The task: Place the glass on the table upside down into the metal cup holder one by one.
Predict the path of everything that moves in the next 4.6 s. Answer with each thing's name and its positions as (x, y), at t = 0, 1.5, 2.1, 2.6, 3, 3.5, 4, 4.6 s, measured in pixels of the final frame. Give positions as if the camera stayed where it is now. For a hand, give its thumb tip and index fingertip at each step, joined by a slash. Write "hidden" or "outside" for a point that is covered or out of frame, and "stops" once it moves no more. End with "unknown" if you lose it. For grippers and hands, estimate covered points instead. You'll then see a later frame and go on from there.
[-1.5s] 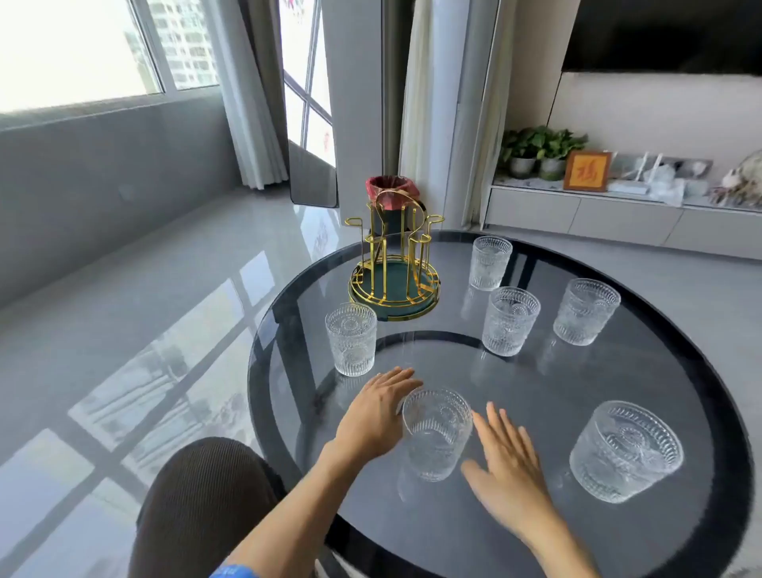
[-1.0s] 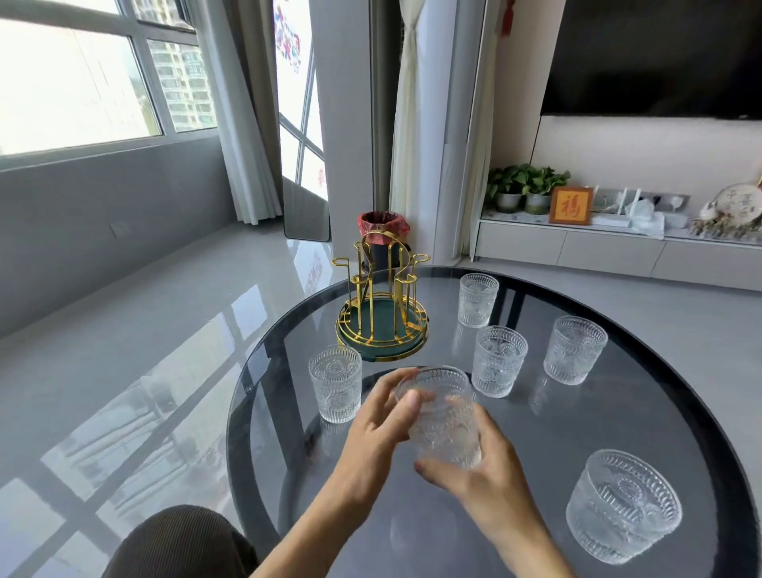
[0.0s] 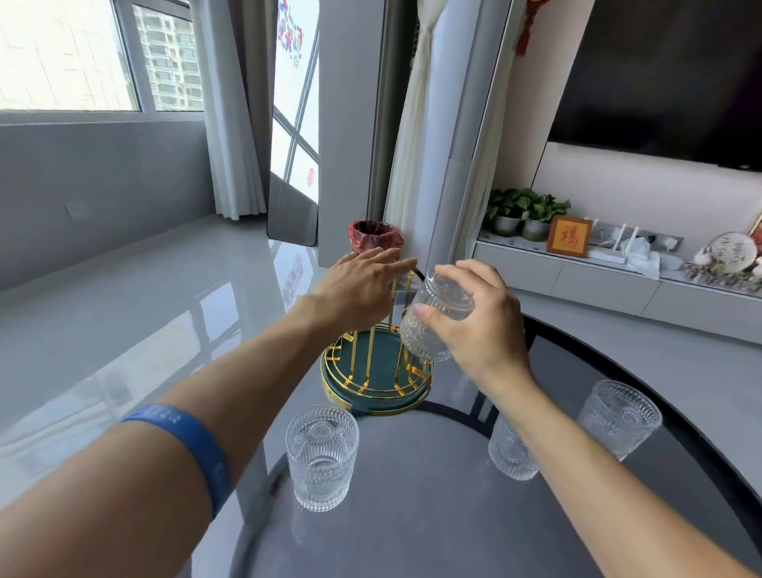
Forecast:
clear ribbed glass: (436, 316) (423, 347) stops
clear ribbed glass: (321, 458) (383, 451) (318, 379) (345, 299) (357, 331) (354, 342) stops
left hand: (383, 287)/(413, 255) (392, 513)/(344, 420) (352, 395)/(328, 352) (381, 319)/(342, 288) (385, 358)/(356, 315) (375, 383)/(335, 314) (522, 559)/(501, 451) outside
right hand: (417, 308)/(436, 274) (424, 430)/(400, 424) (406, 371)/(401, 364) (417, 294)/(397, 259) (425, 291)/(397, 259) (436, 299)/(415, 254) (595, 511)/(575, 458) outside

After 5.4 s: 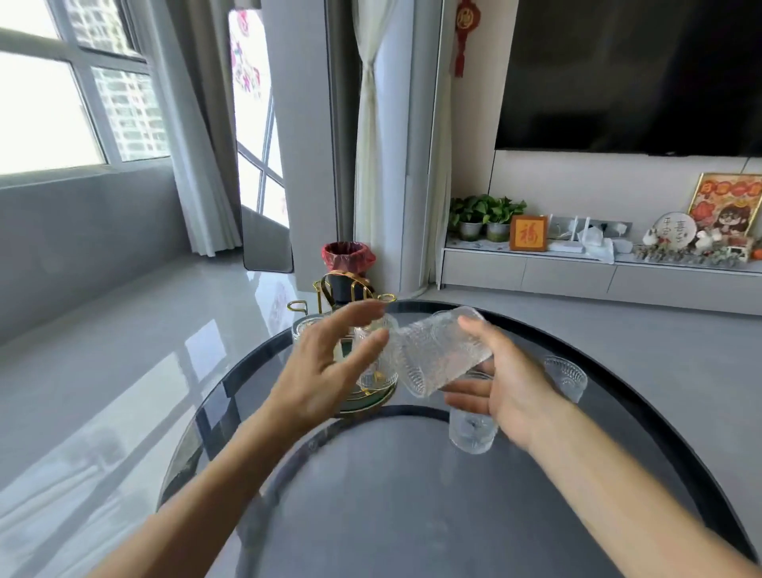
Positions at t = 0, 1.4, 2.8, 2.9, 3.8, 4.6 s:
clear ribbed glass: (442, 350) (391, 311) stops
clear ribbed glass: (473, 423) (473, 423) (381, 372) (369, 371) (275, 285) (290, 319)
left hand: (383, 329)/(382, 298) (349, 287)/(365, 271) (364, 370)/(361, 359) (353, 366)/(351, 359) (289, 283)/(254, 254) (305, 330)/(286, 293)
right hand: (456, 317)/(453, 322) (414, 321)/(411, 281) (390, 361)/(398, 347) (378, 363)/(388, 345) (336, 285)/(338, 263) (342, 287)/(343, 262)

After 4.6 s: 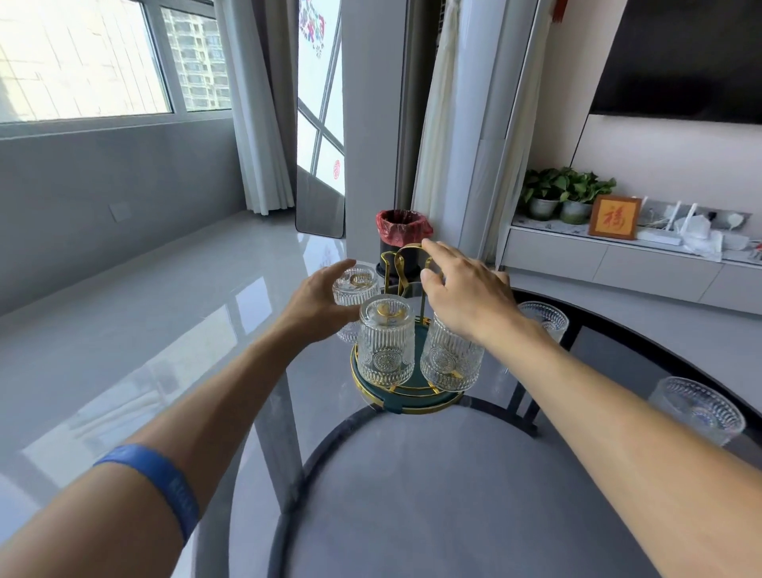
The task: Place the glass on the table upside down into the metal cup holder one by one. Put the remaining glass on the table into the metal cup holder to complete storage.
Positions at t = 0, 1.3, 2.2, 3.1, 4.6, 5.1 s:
clear ribbed glass: (356, 296) (364, 311) stops
clear ribbed glass: (695, 414) (695, 414) (520, 360) (373, 220) (390, 274) (390, 274)
left hand: (373, 311)/(353, 264) (623, 491)/(612, 392) (505, 348)/(487, 338) (391, 218)/(356, 180) (508, 484)/(501, 422) (531, 506)/(519, 439)
right hand: (426, 264)/(427, 233) (690, 443)/outside (555, 339)/(529, 334) (434, 264)/(430, 245) (546, 443)/(568, 396) (539, 398)/(590, 355)

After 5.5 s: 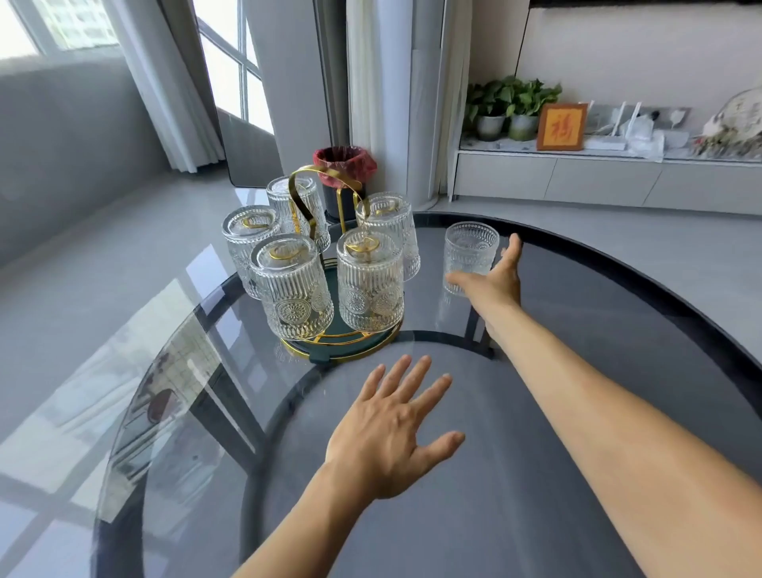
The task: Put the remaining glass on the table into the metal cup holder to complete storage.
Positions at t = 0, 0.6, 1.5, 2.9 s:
clear ribbed glass: (469, 257) (486, 253) (359, 112) (337, 200)
left hand: (459, 431)/(447, 366) (426, 410)/(437, 395) (287, 194)/(315, 157) (302, 199)/(316, 155)
right hand: (450, 274)/(515, 235) (471, 246)/(510, 224) (346, 102)/(404, 71) (383, 214)/(373, 205)

